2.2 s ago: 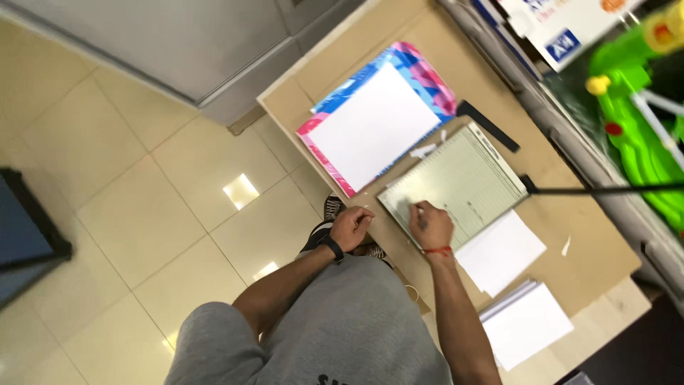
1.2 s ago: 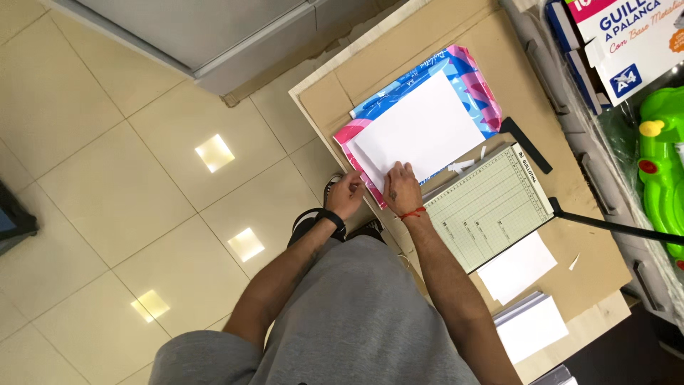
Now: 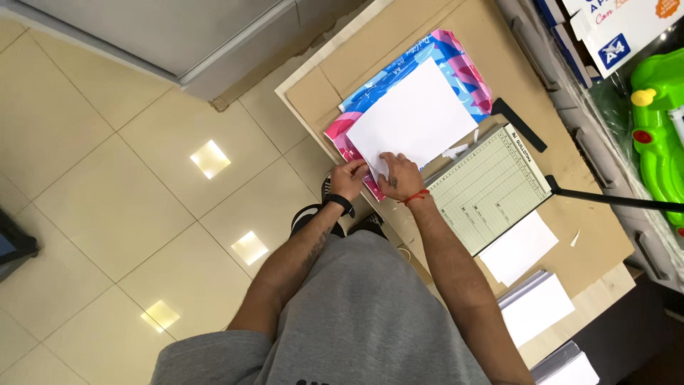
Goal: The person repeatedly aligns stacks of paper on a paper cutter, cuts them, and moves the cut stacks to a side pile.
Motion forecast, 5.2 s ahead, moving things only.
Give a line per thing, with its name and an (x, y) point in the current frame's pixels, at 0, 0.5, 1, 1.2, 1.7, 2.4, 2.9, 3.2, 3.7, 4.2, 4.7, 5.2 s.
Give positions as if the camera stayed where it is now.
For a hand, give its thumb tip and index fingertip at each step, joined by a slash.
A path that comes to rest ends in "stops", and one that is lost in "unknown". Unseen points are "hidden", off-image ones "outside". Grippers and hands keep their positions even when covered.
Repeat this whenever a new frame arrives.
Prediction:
white paper sheets: (411, 120) (412, 120) (415, 120) (416, 121) (415, 123) (414, 129) (426, 154) (465, 217) (526, 253) (531, 263) (546, 261) (540, 253)
left hand: (368, 168)/(371, 162) (371, 164)/(372, 159) (372, 165)/(372, 158) (369, 165)/(370, 158) (367, 163)/(370, 158) (382, 155)/(371, 150) (377, 156)/(377, 156) (420, 172)/(428, 175) (492, 195)/(497, 199) (495, 212)/(503, 214) (517, 222)/(519, 216) (516, 228)/(542, 214)
right hand: (380, 177)/(380, 156) (374, 172)/(381, 152) (373, 173)/(379, 155) (375, 173)/(379, 155) (376, 170)/(379, 157) (379, 176)/(379, 157) (460, 177)/(486, 162) (489, 222)/(501, 214) (520, 281)/(529, 274) (530, 283)/(542, 278) (555, 282)/(558, 281) (547, 265)/(546, 267)

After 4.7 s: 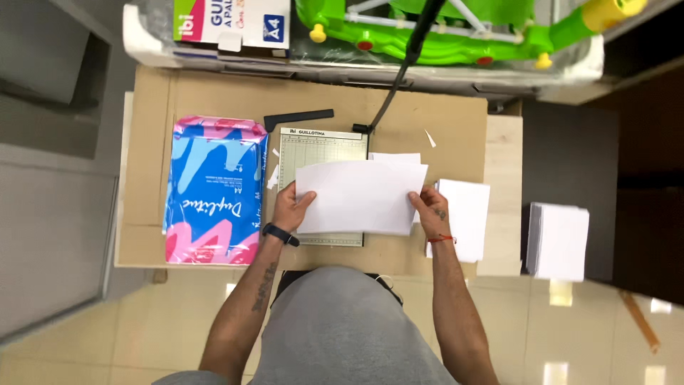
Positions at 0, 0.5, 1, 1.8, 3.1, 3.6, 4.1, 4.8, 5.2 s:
white paper sheets: (359, 197) (374, 186) (374, 184) (373, 183) (371, 184) (369, 178) (360, 177) stops
black paper cutter lever: (406, 62) (406, 62) (406, 62) (406, 62) (406, 62) (406, 62) (385, 157) (369, 199) (367, 202)
left hand: (316, 190)/(315, 184) (347, 183)/(349, 157) (354, 183)/(352, 158) (353, 181)/(351, 157) (358, 181)/(350, 157) (355, 176)/(356, 152) (350, 176)/(352, 152) stops
right hand: (408, 193)/(410, 189) (409, 179)/(412, 181) (410, 176)/(413, 179) (410, 176)/(413, 176) (415, 182)/(421, 182) (432, 84)/(424, 84) (370, 169)/(385, 164) (356, 248)/(361, 255) (357, 245)/(357, 261)

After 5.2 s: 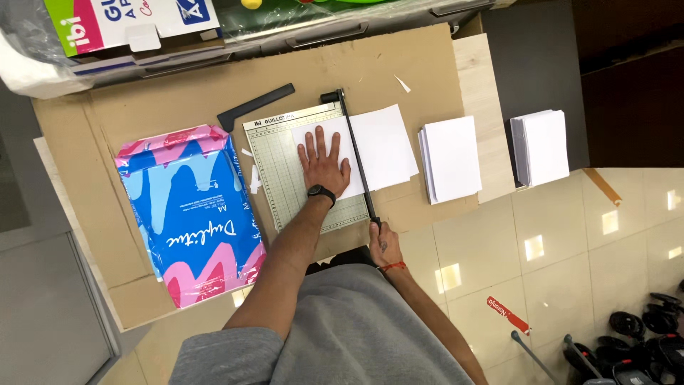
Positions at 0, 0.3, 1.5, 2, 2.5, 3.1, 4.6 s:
white paper sheets: (356, 153) (353, 153) (327, 159) (326, 157) (327, 155) (336, 158) (328, 159)
black paper cutter lever: (361, 171) (361, 168) (361, 172) (364, 172) (387, 116) (381, 7) outside
right hand: (374, 221)/(377, 235) (374, 218)/(376, 231) (374, 221)/(376, 233) (378, 222)/(380, 237) (406, 140)/(410, 116) outside (358, 189)/(360, 190)

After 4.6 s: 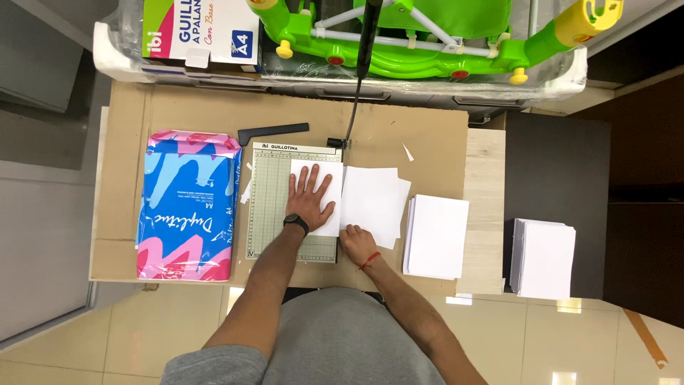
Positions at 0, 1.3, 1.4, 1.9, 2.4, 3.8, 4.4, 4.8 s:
white paper sheets: (316, 198) (320, 198) (327, 200) (369, 202) (383, 218) (328, 228) (286, 209) (287, 213)
loose white half sheets: (375, 201) (375, 201) (375, 201) (384, 200) (404, 221) hidden hidden hidden
left hand: (336, 203)/(332, 174) (339, 203)/(335, 175) (345, 204)/(341, 176) (374, 196)/(375, 162) (377, 213)/(382, 175) (298, 219)/(302, 213) (265, 207)/(263, 195) (260, 197)/(259, 195)
right hand: (343, 236)/(345, 238) (337, 215)/(348, 211) (343, 215)/(352, 212) (388, 217)/(399, 215) (395, 284)/(392, 297) (348, 246)/(356, 241) (305, 218)/(315, 205) (322, 209)/(318, 208)

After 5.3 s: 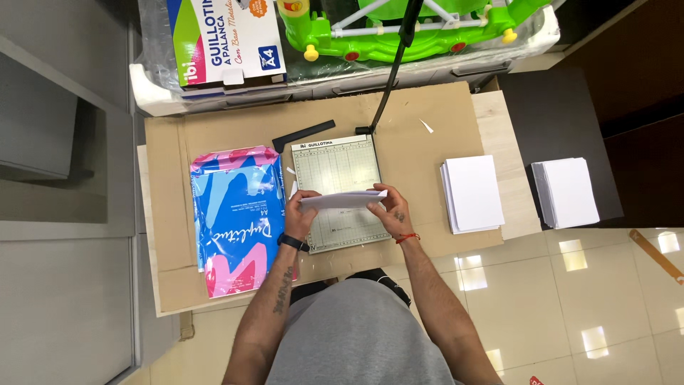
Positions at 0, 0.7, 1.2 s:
white paper sheets: (343, 199) (340, 207) (327, 207)
left hand: (318, 206)/(319, 194) (323, 213)/(323, 206) (354, 209)/(357, 206)
right hand: (364, 205)/(373, 183) (365, 207)/(364, 200) (361, 207)/(361, 200)

